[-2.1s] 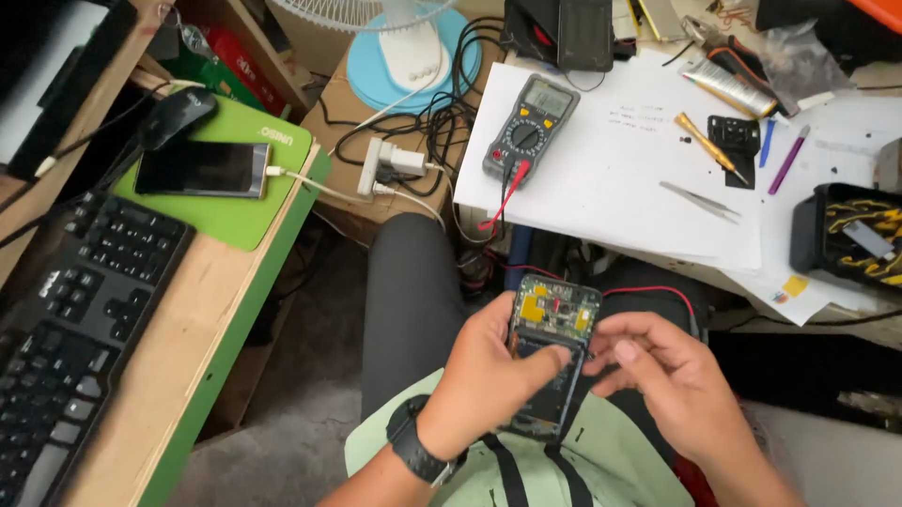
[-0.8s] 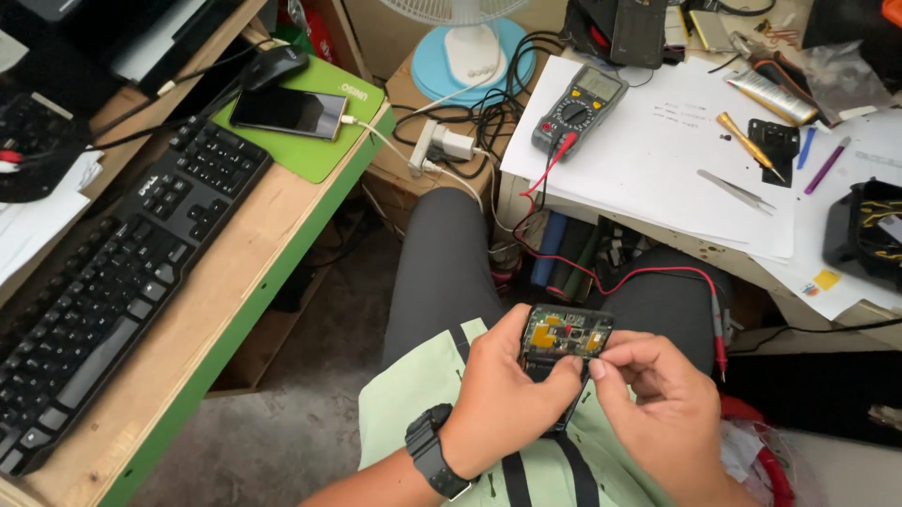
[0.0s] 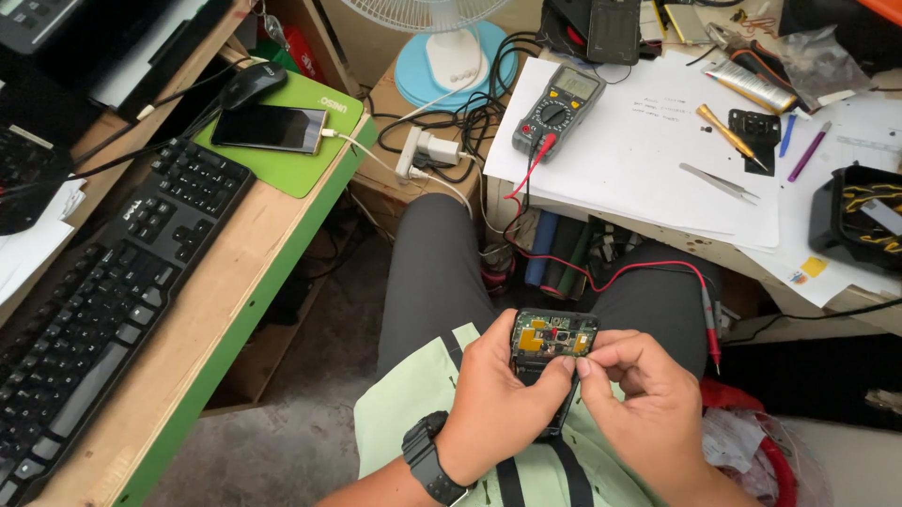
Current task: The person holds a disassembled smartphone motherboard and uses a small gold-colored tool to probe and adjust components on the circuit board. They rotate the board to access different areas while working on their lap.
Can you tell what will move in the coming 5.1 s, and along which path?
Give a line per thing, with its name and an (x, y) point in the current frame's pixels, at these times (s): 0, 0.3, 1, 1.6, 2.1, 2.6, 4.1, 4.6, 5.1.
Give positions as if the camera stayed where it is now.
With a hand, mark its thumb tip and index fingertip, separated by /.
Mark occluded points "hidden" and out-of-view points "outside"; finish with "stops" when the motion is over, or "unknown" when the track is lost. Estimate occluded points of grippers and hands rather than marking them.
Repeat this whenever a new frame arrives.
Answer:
left hand: (563, 356)/(557, 349) (564, 356)/(553, 354) (563, 358)/(556, 351) (562, 356)/(559, 349) (561, 354)/(553, 350) (564, 357)/(559, 346) (562, 359)/(552, 359) (561, 356)/(543, 358) (561, 352)/(531, 361)

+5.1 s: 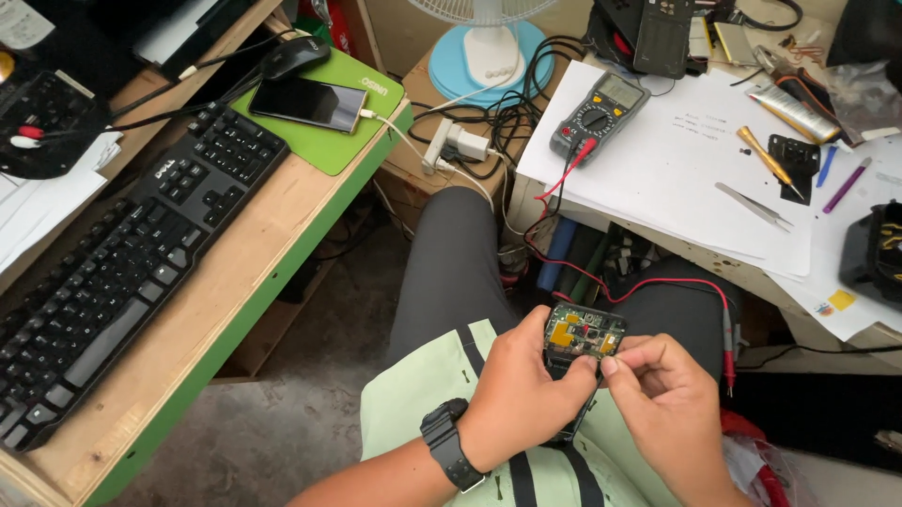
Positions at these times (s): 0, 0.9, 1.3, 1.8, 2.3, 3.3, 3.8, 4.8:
disassembled smartphone: (575, 370) (575, 375) (576, 375) (577, 376) (564, 372) (561, 353) (564, 358) (570, 365)
left hand: (585, 355)/(555, 361) (591, 362)/(586, 356) (590, 364)/(584, 360) (589, 364)/(582, 364) (578, 349)/(581, 329) (568, 331)/(574, 304) (572, 339)/(581, 309) (554, 355)/(582, 326)
right hand: (610, 364)/(618, 371) (609, 377)/(618, 383) (609, 376)/(619, 382) (607, 374)/(616, 382) (600, 366)/(609, 355) (595, 353)/(595, 328) (590, 353)/(594, 329) (603, 354)/(599, 326)

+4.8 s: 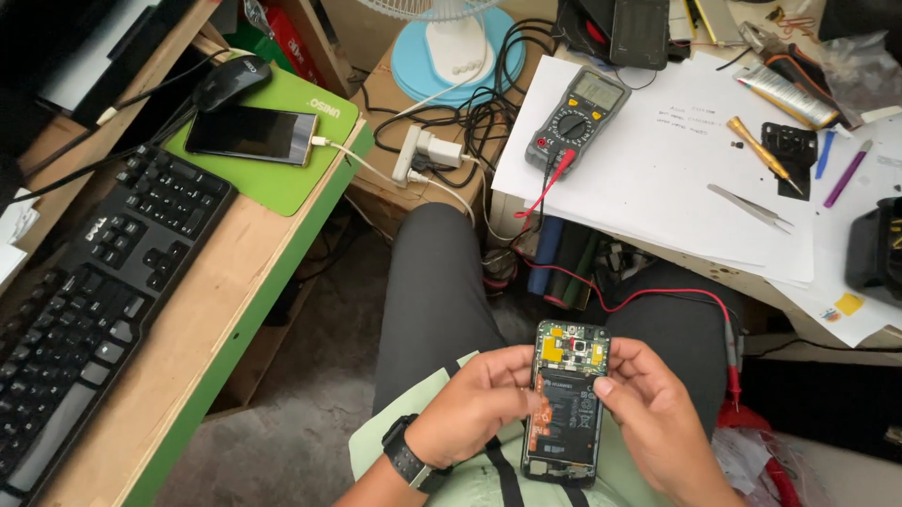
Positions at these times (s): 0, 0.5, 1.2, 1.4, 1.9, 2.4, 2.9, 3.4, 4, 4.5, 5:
left hand: (546, 401)/(574, 363) (555, 378)/(573, 375) (564, 381)/(583, 375) (563, 380)/(568, 394) (563, 387)/(574, 393) (566, 391)/(573, 397) (572, 391)/(564, 406) (556, 390)/(583, 372) (556, 375)/(572, 374) (551, 373)/(567, 378) (557, 387)/(578, 372)
right hand: (599, 382)/(593, 349) (610, 385)/(596, 360) (589, 379)/(606, 327) (589, 382)/(604, 328) (583, 386)/(602, 335) (583, 392)/(603, 338) (588, 392)/(607, 344) (587, 390)/(602, 320) (583, 399)/(600, 323) (585, 399)/(607, 323) (580, 391)/(569, 378)

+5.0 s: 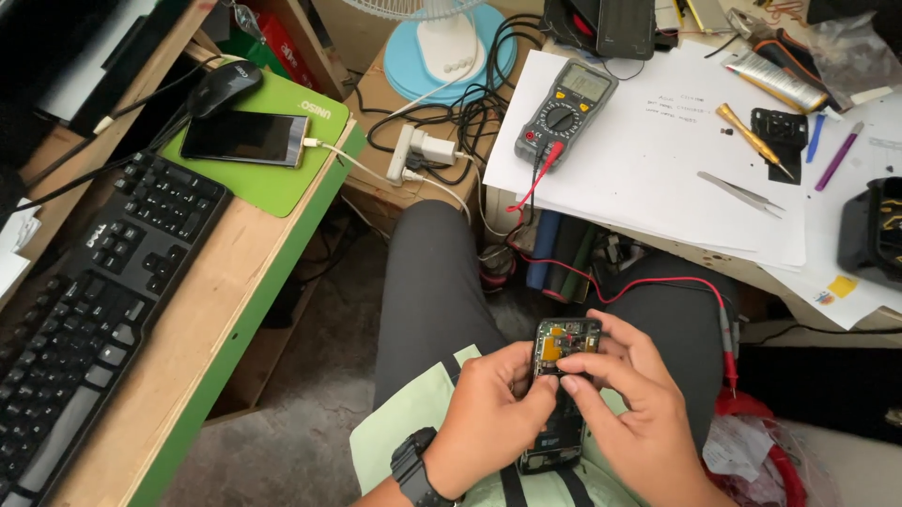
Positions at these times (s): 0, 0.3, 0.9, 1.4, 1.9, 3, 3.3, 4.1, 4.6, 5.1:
disassembled smartphone: (560, 393) (562, 394) (555, 347) (598, 284) (610, 260) (607, 300) (607, 302) (610, 313) stops
tiny black phone component: (726, 131) (726, 131) hidden hidden hidden (676, 238) (663, 244) (658, 238) (660, 241) hidden
left hand: (551, 377)/(571, 362) (556, 380)/(572, 378) (561, 343)/(565, 317) (608, 288)/(608, 259) (621, 259)/(621, 232) (617, 288)/(628, 260) (620, 286)/(629, 256) (627, 294)/(635, 266) stops
right hand: (575, 381)/(563, 368) (577, 378)/(567, 374) (698, 272)/(689, 261) (731, 136)/(722, 122) (740, 128)/(733, 131) (688, 249)/(680, 242) (676, 253)/(667, 254) (670, 249)/(672, 235) (671, 251)/(660, 235) (666, 251)/(656, 241)

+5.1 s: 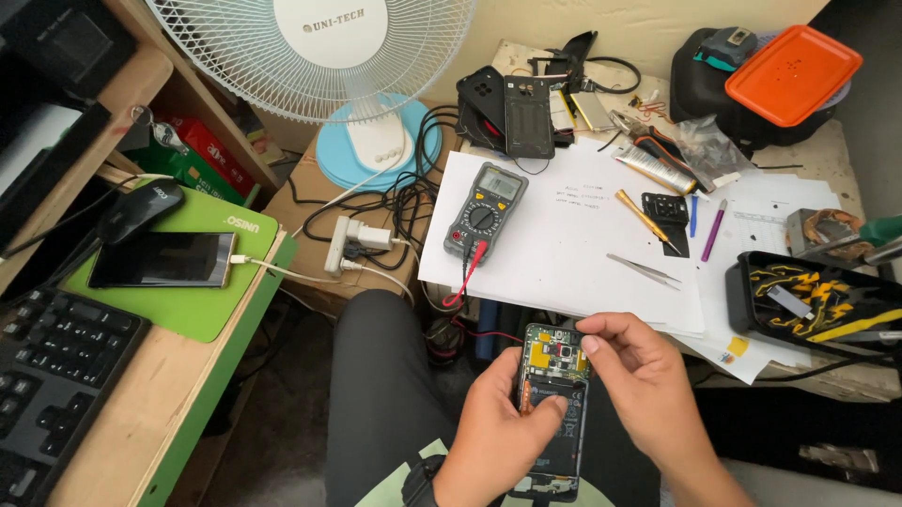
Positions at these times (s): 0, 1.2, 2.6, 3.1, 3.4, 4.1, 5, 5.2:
disassembled smartphone: (550, 411) (547, 408) (562, 258) stops
gold screwdriver: (645, 221) (645, 221) (645, 221) (645, 221) (643, 215) (856, 63) (807, 72) (800, 76)
left hand: (561, 396)/(563, 364) (562, 393)/(563, 362) (613, 251)/(587, 197) (599, 292)/(617, 213) (589, 292)/(618, 220) (591, 288)/(613, 229) stops
right hand: (588, 341)/(579, 331) (589, 347)/(590, 322) (640, 275)/(634, 257) (650, 269)/(648, 255) (675, 234)/(666, 228) (809, 88)/(826, 70) (778, 78)/(785, 77) (773, 80)/(775, 88)

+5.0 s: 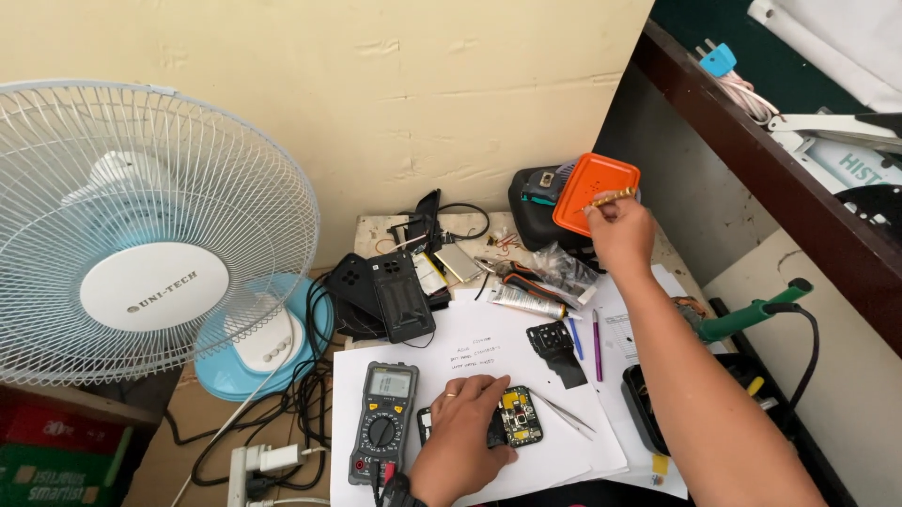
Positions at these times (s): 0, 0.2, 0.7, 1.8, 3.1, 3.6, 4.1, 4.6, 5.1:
gold screwdriver: (607, 200) (604, 202) (614, 197) (560, 366) (578, 392) (588, 398) stops
left hand: (514, 456)/(508, 382) (514, 456)/(510, 383) (514, 457)/(510, 383) (512, 403)/(503, 386) (512, 422)/(516, 414) (516, 423)/(518, 420) (517, 421)/(520, 420) (518, 422)/(521, 421) (521, 423)/(520, 414)
right hand: (589, 209)/(594, 205) (587, 209)/(591, 213) (594, 206)/(598, 204) (535, 383)/(538, 368) (553, 404)/(555, 395) (560, 410)/(561, 396) (556, 412)/(557, 399) (559, 413)/(558, 401) (562, 409)/(563, 396)

